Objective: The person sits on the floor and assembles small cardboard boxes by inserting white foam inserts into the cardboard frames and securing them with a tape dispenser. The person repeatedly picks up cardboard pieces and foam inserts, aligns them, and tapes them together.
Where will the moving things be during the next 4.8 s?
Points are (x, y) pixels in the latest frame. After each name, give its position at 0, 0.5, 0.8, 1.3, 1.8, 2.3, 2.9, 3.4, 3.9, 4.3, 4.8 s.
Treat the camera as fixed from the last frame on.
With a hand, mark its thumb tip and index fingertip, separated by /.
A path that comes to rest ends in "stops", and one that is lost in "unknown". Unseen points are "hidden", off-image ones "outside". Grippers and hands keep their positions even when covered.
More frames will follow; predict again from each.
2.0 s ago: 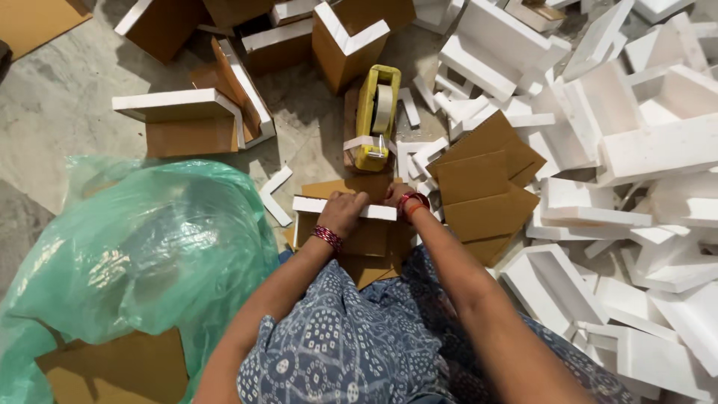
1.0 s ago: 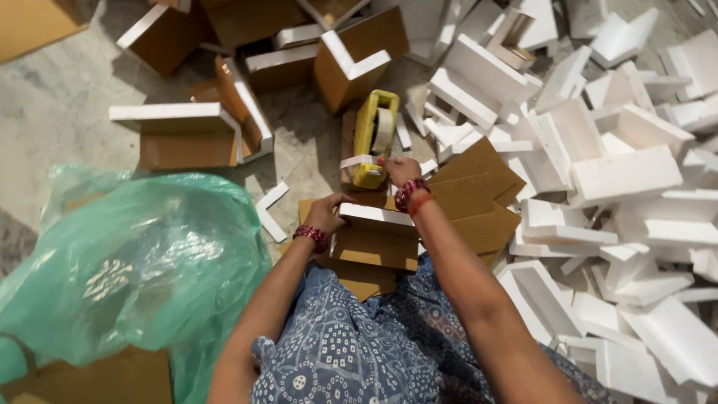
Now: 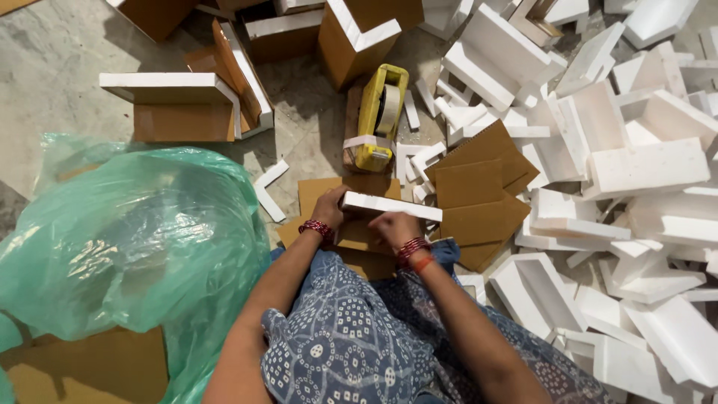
cardboard-lined foam corner piece: (387, 219) (389, 226) (383, 227) (383, 217) (380, 218) (346, 216) (342, 209) (341, 211) (341, 217) (343, 218) (386, 218)
left hand: (357, 211)/(353, 192) (356, 214)/(355, 198) (357, 215)/(352, 195) (355, 202)/(346, 183) (366, 208)/(368, 183) (356, 204)/(365, 188) (352, 204)/(364, 187) (351, 207)/(365, 188) (351, 206)/(363, 200) (348, 202)/(357, 199) (351, 202)/(353, 184)
right hand: (377, 218)/(377, 220) (371, 189)/(374, 186) (378, 204)/(384, 198) (386, 209)/(384, 190) (400, 235)/(404, 233) (386, 153)/(387, 159) (382, 212)/(389, 207) (378, 173)/(379, 181) (379, 206)/(383, 205) (373, 222)/(373, 199) (392, 139)/(395, 143)

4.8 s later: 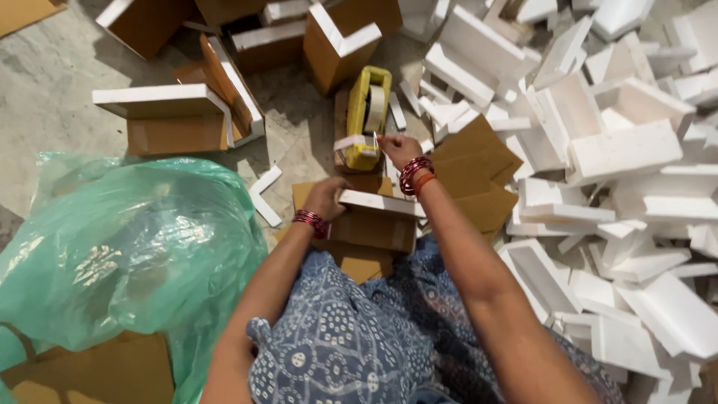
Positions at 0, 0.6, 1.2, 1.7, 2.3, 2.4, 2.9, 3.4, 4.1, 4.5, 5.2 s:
cardboard-lined foam corner piece: (378, 218) (384, 221) (381, 222) (379, 224) (368, 227) (360, 234) hidden hidden hidden hidden hidden
white L-shaped foam insert: (561, 200) (561, 200) (561, 200) (561, 200) (561, 200) (561, 200) (561, 200) (578, 199) (473, 258) (481, 265) (479, 269)
left hand: (344, 204)/(345, 187) (348, 206)/(360, 190) (357, 214)/(352, 201) (350, 214)/(344, 192) (332, 210)/(342, 199) (333, 224)/(342, 195) (319, 222)/(315, 200) (328, 230)/(327, 210) (325, 235)/(321, 202) (337, 222)/(335, 191) (323, 223)/(323, 204)
right hand: (381, 141)/(385, 145) (356, 224)/(356, 221) (377, 192)/(378, 193) (364, 199)/(364, 198) (395, 219)/(389, 208) (398, 225)/(393, 221) (574, 169)/(562, 145) (581, 229)/(593, 232) (466, 282)/(474, 267) (458, 290)/(465, 271) (459, 287)/(464, 267)

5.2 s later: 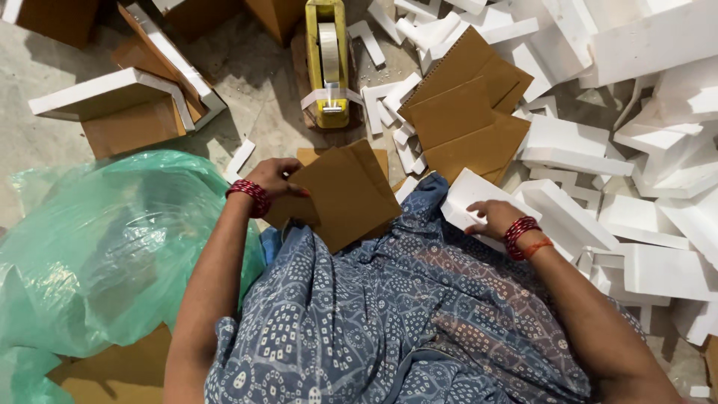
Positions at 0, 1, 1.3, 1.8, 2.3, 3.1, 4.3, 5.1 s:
wide brown cardboard sheet: (342, 195) (344, 205) (356, 199) (383, 172) (348, 196) (340, 201) (353, 187) (344, 190)
stack of brown cardboard sheets: (353, 219) (353, 219) (353, 219) (353, 219) (353, 219) (330, 210) (346, 193) (337, 192)
left hand: (305, 196)/(301, 175) (336, 237)/(349, 229) (316, 247)/(334, 215) (286, 183)/(292, 186) (305, 198)/(295, 185) (302, 206)/(287, 188) (319, 196)/(300, 172) (317, 200)/(300, 181)
right hand: (466, 230)/(469, 207) (404, 221)/(401, 226) (407, 211)/(410, 203) (411, 218)/(407, 206) (391, 222)/(394, 202) (381, 198)/(385, 178) (391, 212)/(394, 201) (388, 198)/(395, 186)

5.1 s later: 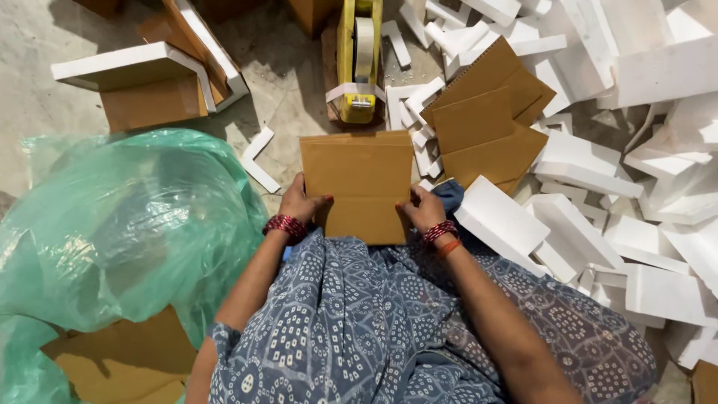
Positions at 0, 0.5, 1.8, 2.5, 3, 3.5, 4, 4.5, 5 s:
white L-shaped foam insert: (501, 221) (498, 223) (352, 202) (364, 193) (364, 188) (371, 188) (368, 187) (348, 185) (323, 202)
creased narrow cardboard sheet: (477, 140) (477, 140) (477, 140) (477, 140) (477, 140) (474, 142) (483, 138) (407, 174) (373, 190)
wide brown cardboard sheet: (357, 191) (358, 180) (359, 158) (352, 144) stops
stack of brown cardboard sheets: (357, 193) (363, 220) stops
left hand: (329, 197)/(314, 177) (334, 190)/(346, 143) (329, 147)/(338, 137) (329, 181)/(340, 159) (328, 181)/(342, 160) (332, 180)/(340, 161) (333, 178)/(341, 159) (336, 175)/(344, 161) (355, 162)/(352, 159)
right hand: (400, 203)/(407, 191) (507, 202)/(511, 173) (368, 187)/(358, 175) (361, 172)/(354, 157) (378, 178)/(390, 140) (473, 149)/(499, 123) (492, 151)/(505, 144) (423, 195)/(421, 187) (370, 210)/(363, 214)

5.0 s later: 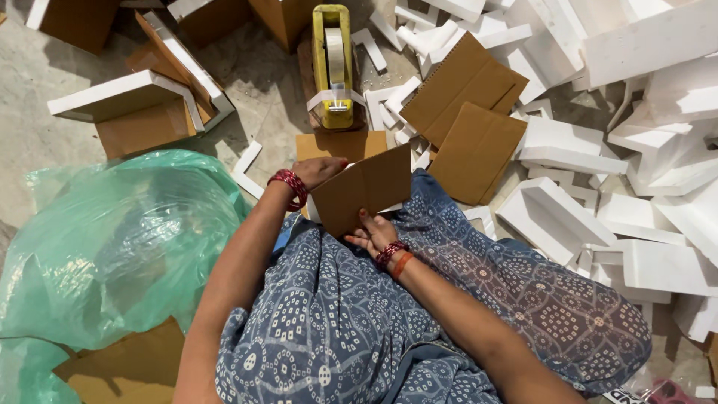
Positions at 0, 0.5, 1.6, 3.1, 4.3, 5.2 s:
white L-shaped foam insert: (316, 206) (360, 168) (345, 170) (319, 169) (317, 177) (365, 160)
creased narrow cardboard sheet: (361, 189) (363, 192) (351, 194) (320, 199) (316, 204) (349, 195)
left hand: (343, 165)/(341, 162) (342, 198)/(331, 177) (329, 169)/(333, 162) (336, 175)/(339, 160) (334, 172)/(335, 165) (338, 170)/(331, 148)
right hand: (364, 210)/(359, 214) (353, 213)/(352, 229) (382, 171)/(367, 155) (366, 178)/(375, 172) (364, 152)/(365, 147) (341, 94)/(354, 103)

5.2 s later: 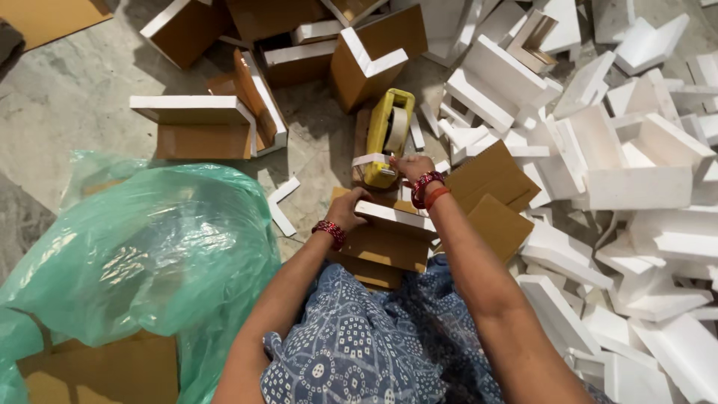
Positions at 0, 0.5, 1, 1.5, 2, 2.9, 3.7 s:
white L-shaped foam insert: (395, 218) (403, 222) (401, 224) (399, 225) (382, 228) (400, 198) (358, 214)
creased narrow cardboard sheet: (385, 244) (395, 246) (387, 246) (388, 253) (383, 256) (399, 234) (359, 240)
left hand: (368, 219)/(369, 199) (364, 224)/(375, 204) (369, 227)/(369, 206) (371, 232)/(367, 215) (367, 233)/(365, 209) (382, 221)/(372, 203) (362, 222)/(377, 207)
right hand: (391, 157)/(398, 167) (371, 239)/(368, 240) (371, 235)/(373, 238) (382, 190)/(381, 195) (382, 213)/(385, 205) (414, 231)/(428, 223) (394, 166)/(398, 176)

